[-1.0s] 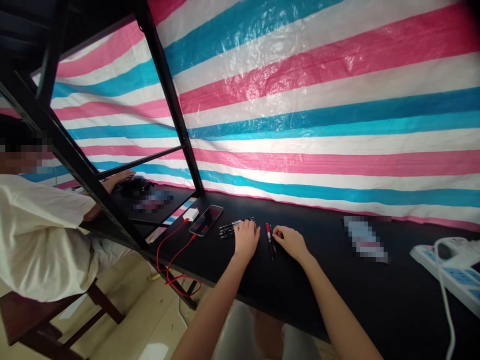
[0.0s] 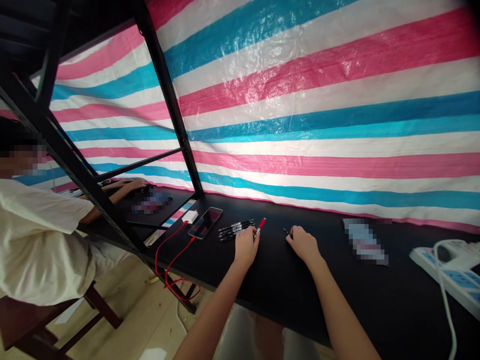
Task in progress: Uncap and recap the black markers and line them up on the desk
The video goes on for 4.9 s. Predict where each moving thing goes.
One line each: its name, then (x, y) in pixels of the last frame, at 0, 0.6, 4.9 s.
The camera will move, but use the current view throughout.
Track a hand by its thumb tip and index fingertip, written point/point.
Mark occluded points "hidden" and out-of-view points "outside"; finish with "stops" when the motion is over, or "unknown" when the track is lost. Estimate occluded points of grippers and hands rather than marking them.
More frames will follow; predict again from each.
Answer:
right hand: (290, 234)/(292, 235) (288, 222)/(286, 225) unknown

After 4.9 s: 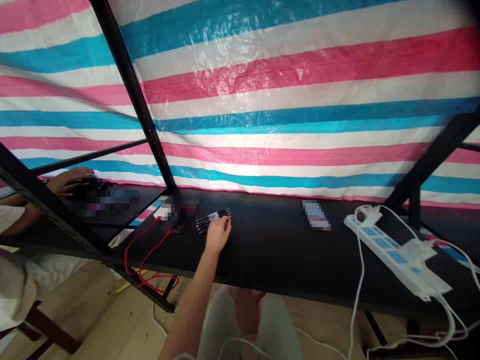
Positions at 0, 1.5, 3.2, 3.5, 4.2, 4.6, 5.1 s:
red-grip pen: hidden (222, 224) (247, 203) (250, 205) (247, 205) (252, 210) (258, 214)
left hand: (229, 222)/(231, 221) (223, 226)/(219, 224) (251, 198)/(252, 200) (253, 198)/(256, 204) (250, 199)/(252, 206) (256, 205)/(255, 213) (262, 211)/(258, 217)

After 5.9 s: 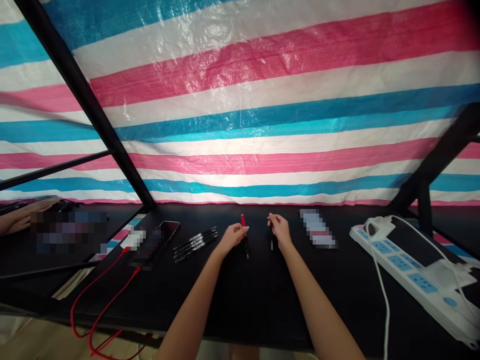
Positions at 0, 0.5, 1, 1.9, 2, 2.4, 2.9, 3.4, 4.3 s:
black pen: (197, 248) (197, 248) (200, 247) (239, 229) (239, 229) (238, 228) (223, 232) (241, 244) (244, 242)
thin pen refill: (271, 234) (253, 239) (252, 243) stops
thin pen refill: hidden hidden hidden hidden hidden (257, 219) (263, 228) (259, 238) (253, 241)
left hand: (249, 227)/(245, 236) (248, 230)/(244, 238) (202, 252)/(199, 248) (244, 224)/(243, 226) (245, 227)/(244, 227) (244, 229)/(245, 225) (225, 221)/(226, 226) (244, 232)/(237, 239) (246, 235)/(242, 239)
right hand: (271, 213)/(269, 220) (257, 222)/(256, 219) (254, 224)/(250, 223) (254, 219)/(248, 220) (255, 217)/(249, 217) (261, 215)/(256, 216) (267, 212)/(266, 219) (257, 220)/(255, 222) (253, 232)/(250, 226)

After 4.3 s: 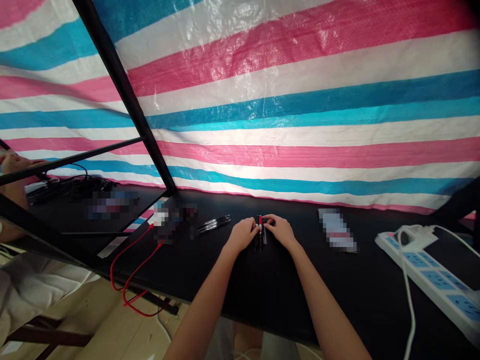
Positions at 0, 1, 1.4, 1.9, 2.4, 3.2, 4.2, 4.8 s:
black pen: (214, 226) (214, 226) (209, 227) (221, 225) (243, 223) (235, 218) (253, 232) (253, 231)
thin pen refill: hidden hidden hidden hidden hidden (282, 226) (268, 231) (267, 233)
left hand: (259, 226)/(255, 230) (242, 222)/(241, 220) (218, 220)/(218, 219) (231, 217)/(230, 213) (258, 221)/(257, 215) (240, 215)/(240, 207) (253, 225)/(251, 227) (249, 223)/(252, 226)
right hand: (266, 224)/(263, 218) (270, 220)/(265, 218) (271, 221)/(265, 218) (270, 219)/(265, 217) (263, 216)/(258, 216) (287, 205)/(283, 214) (269, 224)/(265, 217) (267, 225)/(263, 219)

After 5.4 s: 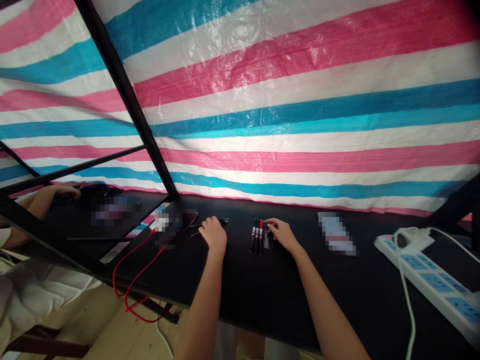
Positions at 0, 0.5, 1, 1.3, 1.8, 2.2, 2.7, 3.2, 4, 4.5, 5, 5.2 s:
black pen: (209, 228) (227, 227) (233, 219) (243, 221) (244, 219) (245, 221) (247, 221) (242, 220) (248, 235) stops
thin pen refill: hidden hidden hidden hidden hidden hidden hidden (273, 212) (275, 234) (268, 236) stops
left hand: (216, 226)/(216, 223) (233, 224)/(233, 217) (238, 219)/(239, 211) (251, 223)/(254, 217) (254, 224)/(255, 219) (257, 225)/(257, 220) (258, 225)/(258, 219) (248, 220)/(247, 220) (249, 226)/(245, 231) (252, 228)/(247, 231) (246, 224)/(242, 228) (227, 221)/(225, 217)
right hand: (269, 225)/(265, 223) (269, 225)/(264, 223) (267, 224)/(262, 222) (260, 226)/(257, 219) (259, 222)/(254, 217) (262, 218)/(257, 218) (270, 214)/(262, 211) (289, 209)/(284, 208) (274, 221)/(276, 211) (270, 228)/(270, 216) (270, 228)/(269, 217) (270, 223)/(270, 217)

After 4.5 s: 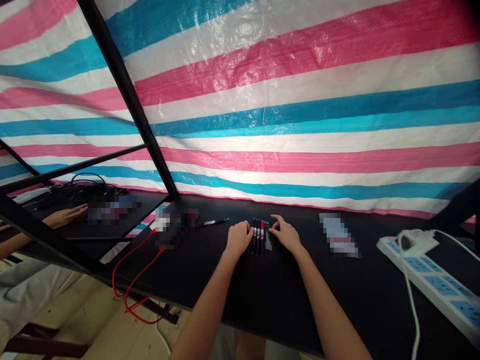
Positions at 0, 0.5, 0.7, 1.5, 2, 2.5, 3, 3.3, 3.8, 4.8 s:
black pen: (211, 222) (211, 222) (211, 223) (244, 223) (249, 222) (239, 221) (245, 231) (248, 236) stops
thin pen refill: hidden hidden hidden hidden hidden (284, 226) (280, 236) (272, 237) stops
left hand: (253, 228)/(249, 232) (247, 224)/(243, 228) (228, 221)/(226, 217) (245, 224)/(245, 223) (255, 226)/(256, 224) (241, 218)/(238, 223) (247, 226)/(242, 233) (249, 227)/(244, 232) (249, 227)/(246, 230) (240, 224)/(239, 228)
right hand: (272, 229)/(271, 217) (271, 229)/(270, 218) (272, 224)/(271, 218) (273, 219)/(270, 214) (271, 217)/(266, 216) (291, 210)/(290, 218) (279, 216)/(277, 222) (274, 223)/(272, 218) (273, 229)/(269, 221) (275, 224)/(277, 233)

